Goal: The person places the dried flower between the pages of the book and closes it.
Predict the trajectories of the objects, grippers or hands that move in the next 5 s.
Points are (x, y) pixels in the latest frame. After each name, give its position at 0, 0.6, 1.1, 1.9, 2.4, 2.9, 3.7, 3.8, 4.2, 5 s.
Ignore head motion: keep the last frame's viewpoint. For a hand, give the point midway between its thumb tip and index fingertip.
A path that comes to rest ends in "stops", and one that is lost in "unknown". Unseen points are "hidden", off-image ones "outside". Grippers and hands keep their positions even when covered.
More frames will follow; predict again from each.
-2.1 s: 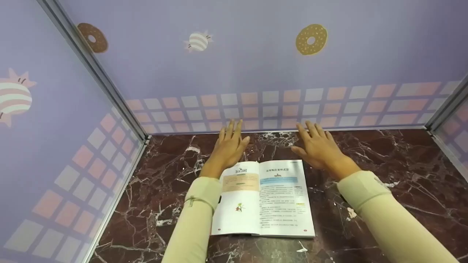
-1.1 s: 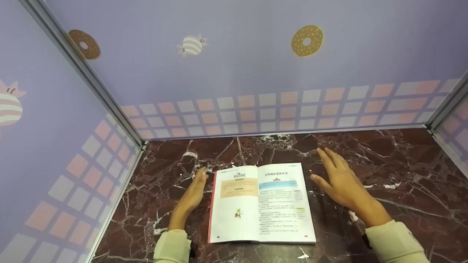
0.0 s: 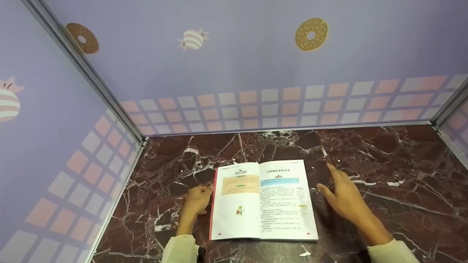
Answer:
right hand: (320, 171) (327, 176) (342, 177) (350, 197) (342, 214) (342, 218) stops

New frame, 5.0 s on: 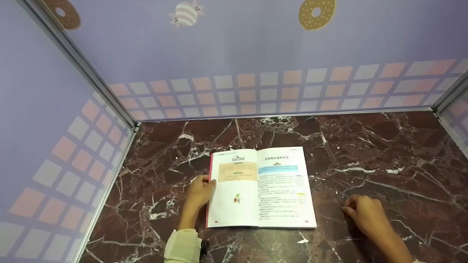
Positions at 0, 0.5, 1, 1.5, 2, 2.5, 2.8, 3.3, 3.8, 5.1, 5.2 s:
green dried leaf sprig: (341, 202) (340, 200) (339, 197) (337, 194) (333, 190) (326, 186) (321, 185) (308, 182) (302, 181) (290, 182) (289, 182)
right hand: (341, 205) (339, 201) (337, 196) (335, 194) (332, 190) (325, 184) (320, 182) (308, 180) (301, 181) (287, 181) (287, 181)

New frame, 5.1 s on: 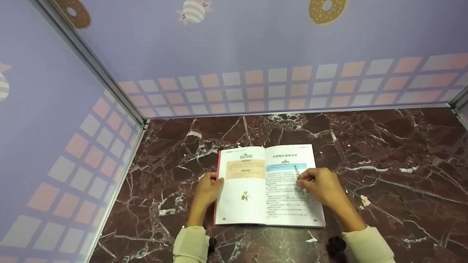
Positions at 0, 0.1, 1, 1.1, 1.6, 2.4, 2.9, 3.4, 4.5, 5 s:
green dried leaf sprig: (299, 180) (298, 180) (290, 181) (289, 181) (286, 182) (285, 184) stops
right hand: (296, 179) (295, 179) (288, 180) (287, 179) stops

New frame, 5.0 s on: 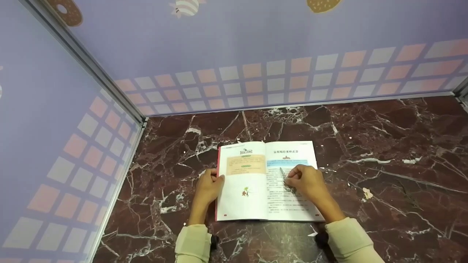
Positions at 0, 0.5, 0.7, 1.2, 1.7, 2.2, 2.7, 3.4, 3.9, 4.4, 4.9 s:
right hand: (285, 177) (295, 169) (305, 164) (311, 165) (307, 166) (307, 164) (308, 166) (307, 166) (304, 160) (301, 152) (285, 161)

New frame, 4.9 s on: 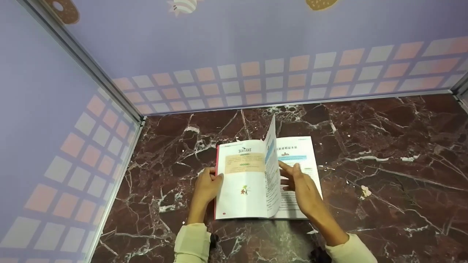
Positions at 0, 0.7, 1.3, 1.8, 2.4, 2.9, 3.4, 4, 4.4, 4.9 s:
right hand: (284, 159) (257, 179) (254, 187) (254, 190) (253, 191) (254, 192) (276, 173) (299, 165) (305, 164) (312, 164)

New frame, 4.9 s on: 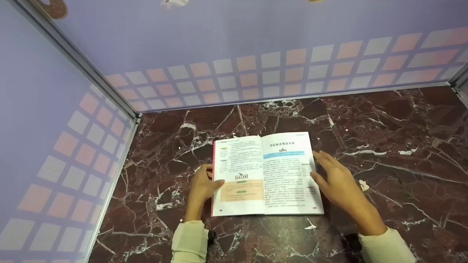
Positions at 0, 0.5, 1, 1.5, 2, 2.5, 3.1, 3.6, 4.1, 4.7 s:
right hand: (310, 159) (316, 160) (323, 162) (332, 162) (341, 165) (356, 170) (358, 174) (359, 180) stops

